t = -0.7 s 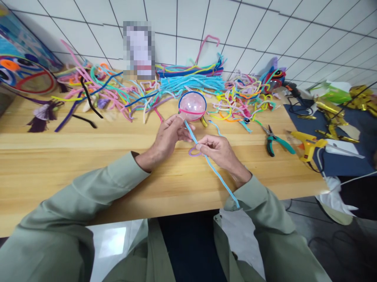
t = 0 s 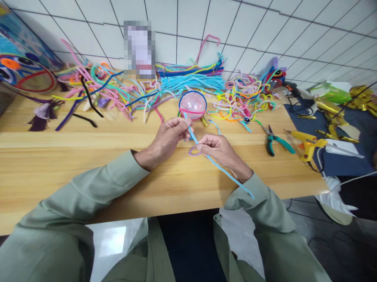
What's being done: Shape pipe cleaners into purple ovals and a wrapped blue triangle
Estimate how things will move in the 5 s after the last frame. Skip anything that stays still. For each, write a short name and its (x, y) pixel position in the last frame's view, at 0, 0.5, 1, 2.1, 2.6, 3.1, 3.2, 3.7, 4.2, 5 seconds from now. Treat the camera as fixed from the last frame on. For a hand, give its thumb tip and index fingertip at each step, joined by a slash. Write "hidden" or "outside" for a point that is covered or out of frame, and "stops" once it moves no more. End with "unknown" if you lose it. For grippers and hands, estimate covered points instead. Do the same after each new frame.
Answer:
long light blue pipe cleaner: (215, 163) (212, 158) (203, 156) (268, 128) (270, 116) (259, 108) (261, 110) (244, 111) (237, 102) (227, 108)
left hand: (195, 119)/(189, 130) (189, 115)/(183, 125) (185, 110)/(180, 120) (204, 130)/(200, 133) (207, 135)/(204, 141) (207, 137)/(202, 141) (198, 124)/(196, 128) (180, 111)/(174, 102) (194, 121)/(184, 96) (193, 127)/(187, 102)
right hand: (194, 147)/(199, 150) (195, 147)/(201, 151) (189, 144)/(193, 148) (208, 130)/(205, 131) (207, 134)/(206, 133) (210, 134)/(210, 134) (216, 128)/(216, 128) (225, 111)/(227, 113) (217, 101)/(218, 105) (211, 109)/(211, 113)

